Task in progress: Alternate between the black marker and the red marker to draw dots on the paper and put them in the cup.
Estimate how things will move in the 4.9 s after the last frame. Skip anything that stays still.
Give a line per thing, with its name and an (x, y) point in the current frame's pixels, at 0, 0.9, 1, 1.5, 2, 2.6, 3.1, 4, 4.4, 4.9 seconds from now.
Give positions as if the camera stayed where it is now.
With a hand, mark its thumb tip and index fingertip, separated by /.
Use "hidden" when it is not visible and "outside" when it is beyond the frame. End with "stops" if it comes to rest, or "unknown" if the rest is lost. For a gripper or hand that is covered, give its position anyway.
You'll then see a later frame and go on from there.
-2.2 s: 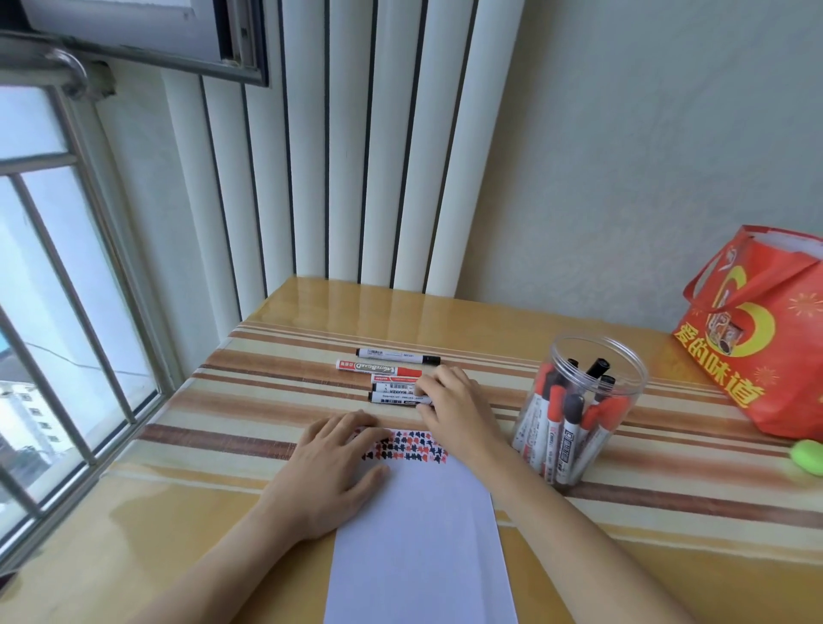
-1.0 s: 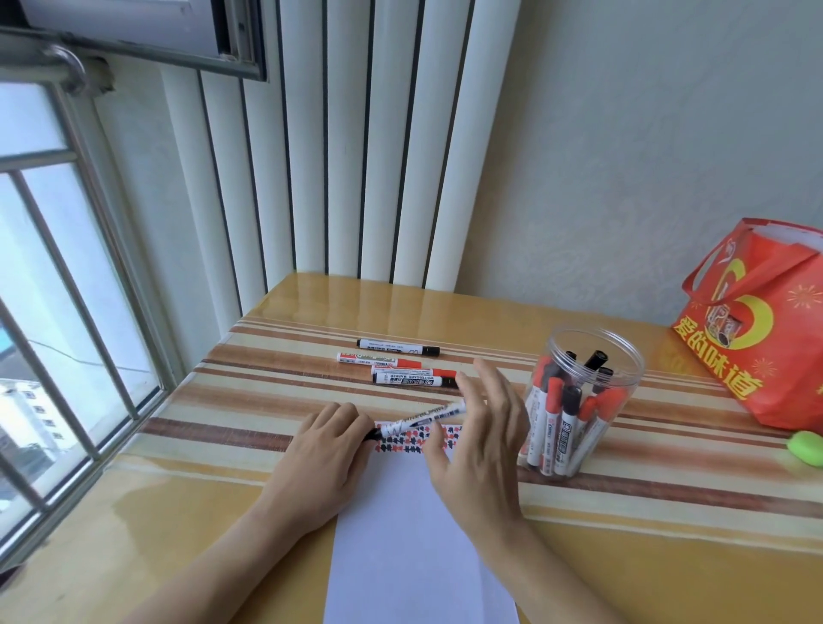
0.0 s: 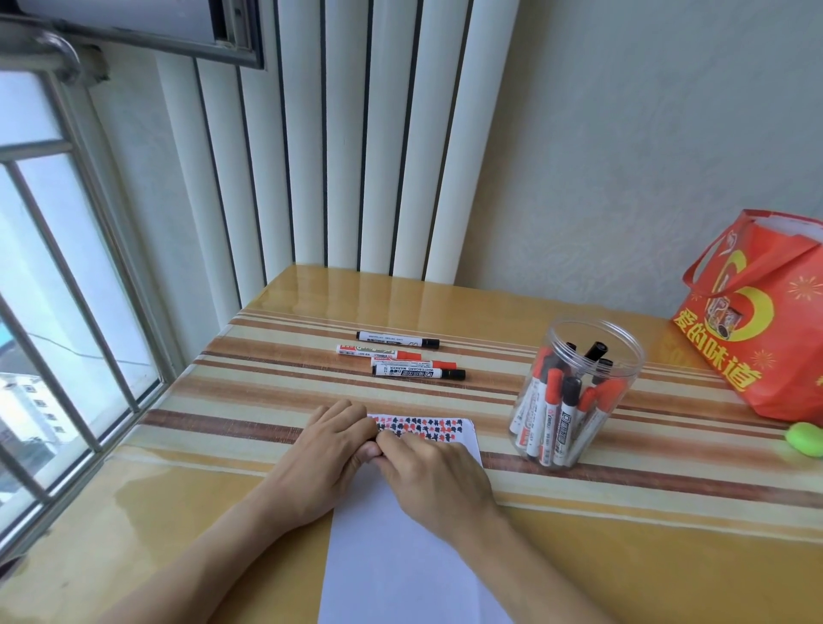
black marker with white barrel: (414, 453) (481, 383) (494, 403) (503, 426) (497, 422) (499, 423) (496, 424) (476, 427) (441, 439) (412, 426)
left hand: (379, 434)/(363, 452) (374, 441)/(366, 417) (380, 446)/(372, 401) (397, 471)/(396, 396) (397, 467)/(396, 393) (398, 469)/(400, 422) (398, 470)/(400, 422) (360, 426)/(369, 414) stops
right hand: (373, 454)/(393, 457) (457, 405)/(451, 396) (455, 398)/(448, 413) (454, 416)/(461, 425) (456, 427)/(470, 439) (459, 429)/(470, 440) (456, 427)/(468, 437) (430, 424)/(435, 418) (420, 432)/(430, 428) (439, 407)/(431, 411)

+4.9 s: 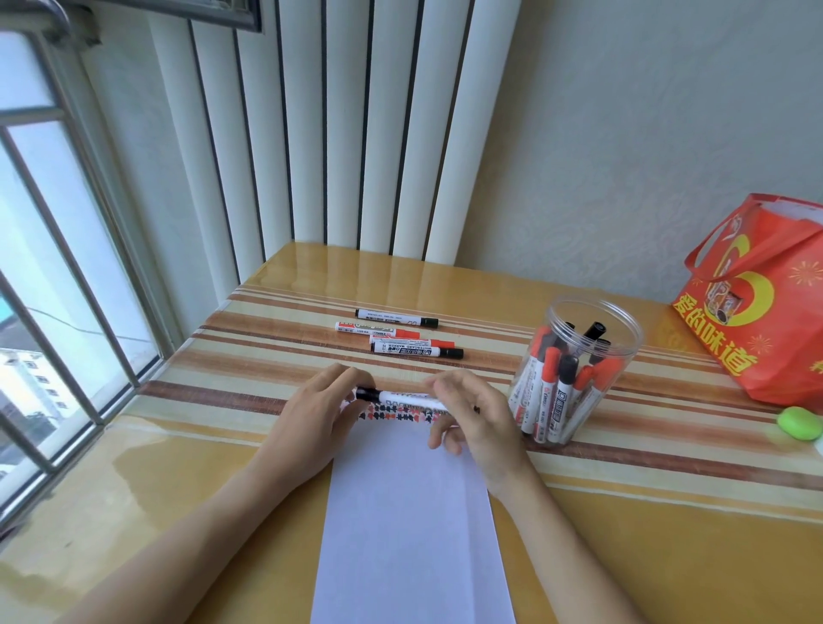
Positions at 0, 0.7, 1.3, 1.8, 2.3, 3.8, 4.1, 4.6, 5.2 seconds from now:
black marker with white barrel: (409, 401) (413, 420) (412, 408) (622, 263) hidden hidden hidden hidden hidden
second black marker with white barrel: (417, 350) (417, 350) (417, 350) (417, 350) (417, 350) (407, 387) (405, 415) (411, 432) (433, 405)
black marker cap: (366, 395) (369, 412) (372, 407) (671, 238) hidden hidden hidden hidden hidden
second black marker cap: (451, 352) (451, 352) (451, 352) (451, 352) (451, 352) (361, 398) (375, 409) (372, 405) (368, 400)
left hand: (363, 402)/(370, 392) (364, 413)/(374, 410) (373, 411)/(382, 399) (380, 427)/(393, 395) (379, 429)/(393, 396) (367, 396)/(363, 402) (375, 406)/(367, 418) (374, 410)/(359, 427) (367, 400)/(365, 409)
right hand: (437, 383)/(428, 387) (406, 425)/(412, 417) (408, 411)/(419, 407) (605, 278)/(671, 208) (552, 322)/(580, 365) (424, 377)/(434, 364) (394, 426)/(397, 413) (379, 425)/(392, 429) (401, 401)/(422, 393)

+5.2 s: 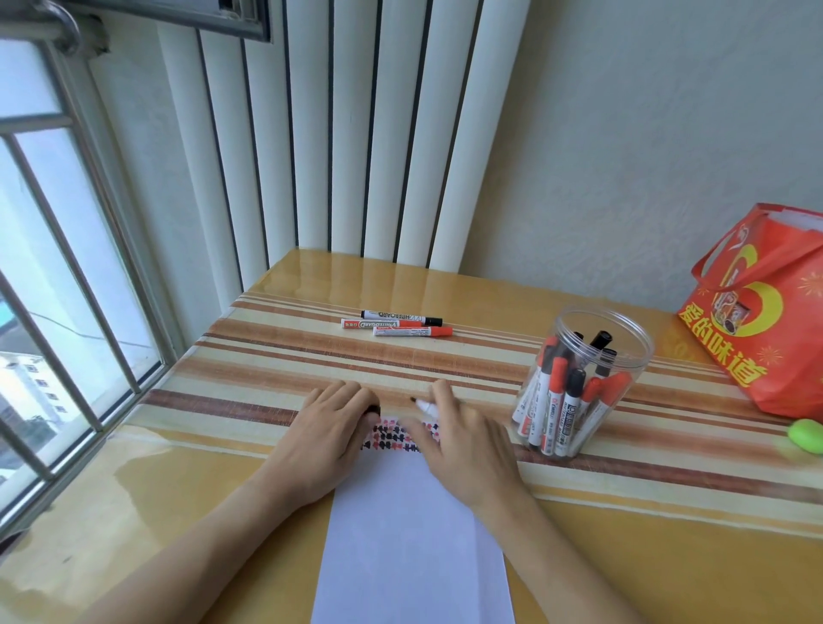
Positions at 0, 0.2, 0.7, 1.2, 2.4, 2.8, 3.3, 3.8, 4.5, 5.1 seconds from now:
second black marker with white barrel: (440, 417) (460, 391) (410, 437) (443, 422) (501, 404) (498, 403) (497, 405) (499, 403) (497, 407) (446, 417)
second black marker cap: (373, 410) (375, 420) (372, 413) (369, 405) (360, 394) (360, 395) (360, 395) (361, 395) (368, 413) (379, 422)
white paper sheet with dots: (413, 522) (413, 522) (418, 497) (404, 486) stops
left hand: (373, 410)/(370, 419) (386, 433)/(390, 406) (394, 445)/(395, 411) (384, 429)/(378, 396) (385, 432)/(386, 398) (385, 432)/(385, 400) (385, 432)/(385, 400) (387, 432)/(385, 399) (365, 418)/(383, 391) (377, 425)/(398, 396)
right hand: (408, 412)/(429, 403) (456, 394)/(447, 374) (403, 454)/(421, 405) (444, 412)/(454, 393) (460, 404)/(475, 412) (458, 404)/(472, 412) (458, 406)/(472, 415) (460, 404)/(474, 414) (449, 397)/(464, 407) (405, 421)/(405, 417)

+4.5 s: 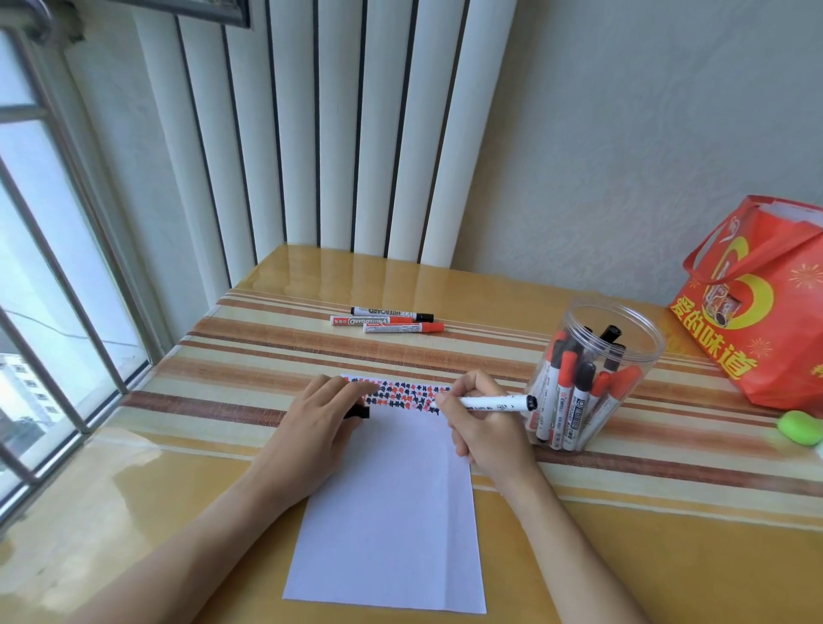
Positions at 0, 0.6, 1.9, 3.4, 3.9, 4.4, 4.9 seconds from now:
second black marker with white barrel: (489, 404) (437, 416) (407, 423) (679, 277) (612, 303) hidden hidden
second black marker cap: (358, 412) (369, 421) (366, 417) (743, 253) (622, 268) hidden hidden
red marker cap: (432, 327) (432, 327) (432, 327) (432, 327) (432, 327) (432, 327) (428, 358)
left hand: (355, 417)/(373, 390) (367, 424)/(387, 395) (361, 417)/(358, 425) (352, 433)/(371, 410) stops
right hand: (441, 395)/(455, 405) (394, 420)/(395, 416) (401, 428)/(407, 416) (668, 274)/(703, 270) (588, 305)/(611, 319) (607, 295)/(605, 297) (424, 331)/(415, 319)

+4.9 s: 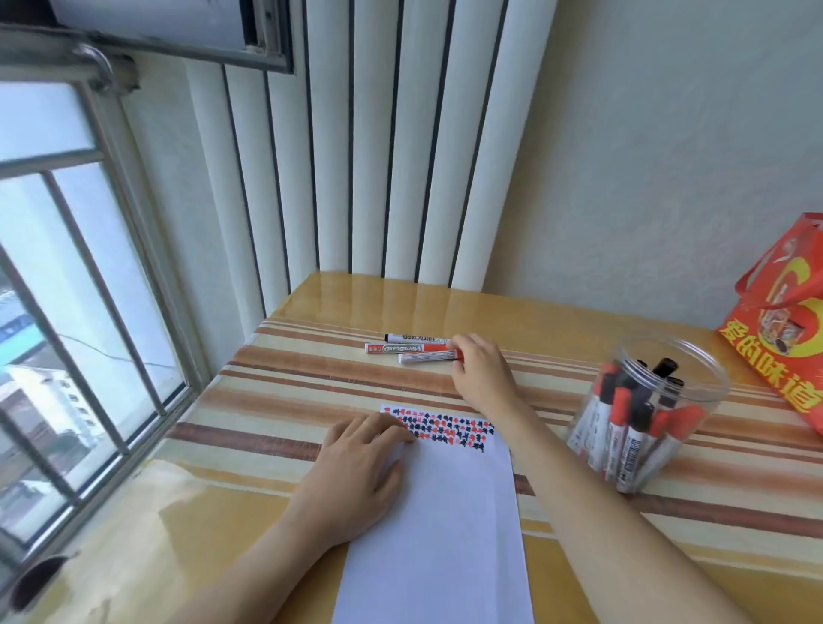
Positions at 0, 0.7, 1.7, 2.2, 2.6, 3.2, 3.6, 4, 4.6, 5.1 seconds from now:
red marker with white barrel: (433, 356) (454, 404) (451, 486) (485, 440) (513, 427) (546, 436) (539, 435) stops
red marker cap: (468, 390) (461, 446) (424, 455) (405, 459) (397, 475) hidden hidden hidden hidden hidden
white paper sheet with dots: (435, 512) (435, 512) (448, 555) (449, 554) (447, 544) (459, 552) stops
left hand: (394, 464)/(410, 440) (402, 463)/(416, 439) (395, 466)/(396, 483) (418, 465)/(408, 462) (416, 479)/(430, 435) (420, 477)/(422, 434) stops
right hand: (459, 360)/(449, 347) (457, 420)/(465, 403) (409, 475)/(431, 482) (481, 433)/(473, 416) (515, 424)/(506, 398) (503, 435)/(511, 442) (499, 442)/(509, 449) stops

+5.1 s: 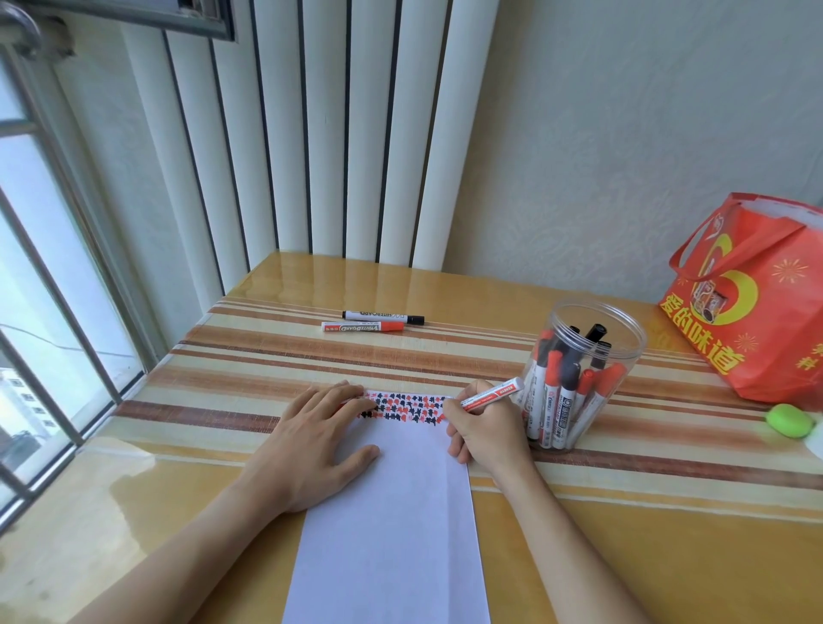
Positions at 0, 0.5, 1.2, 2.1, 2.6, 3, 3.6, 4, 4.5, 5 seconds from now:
red marker with white barrel: (484, 399) (488, 399) (429, 425) (395, 422) (390, 433) (394, 432) (553, 294) (620, 303) hidden hidden
red marker cap: hidden hidden (354, 412) (363, 420) (360, 431) (363, 428) (581, 274) (634, 281) hidden hidden
left hand: (374, 442)/(374, 404) (355, 434)/(367, 399) (349, 416)/(356, 410) (349, 423)/(367, 413) (353, 436)/(362, 435) (359, 430)/(364, 432) (363, 438)/(370, 403) stops
right hand: (450, 405)/(458, 414) (453, 405)/(461, 415) (409, 414)/(394, 414) (402, 432)/(401, 419) (390, 438)/(400, 436) (392, 437)/(401, 433) (558, 294)/(593, 241) (623, 302)/(628, 265) (555, 311)/(572, 358) (529, 315)/(535, 338)

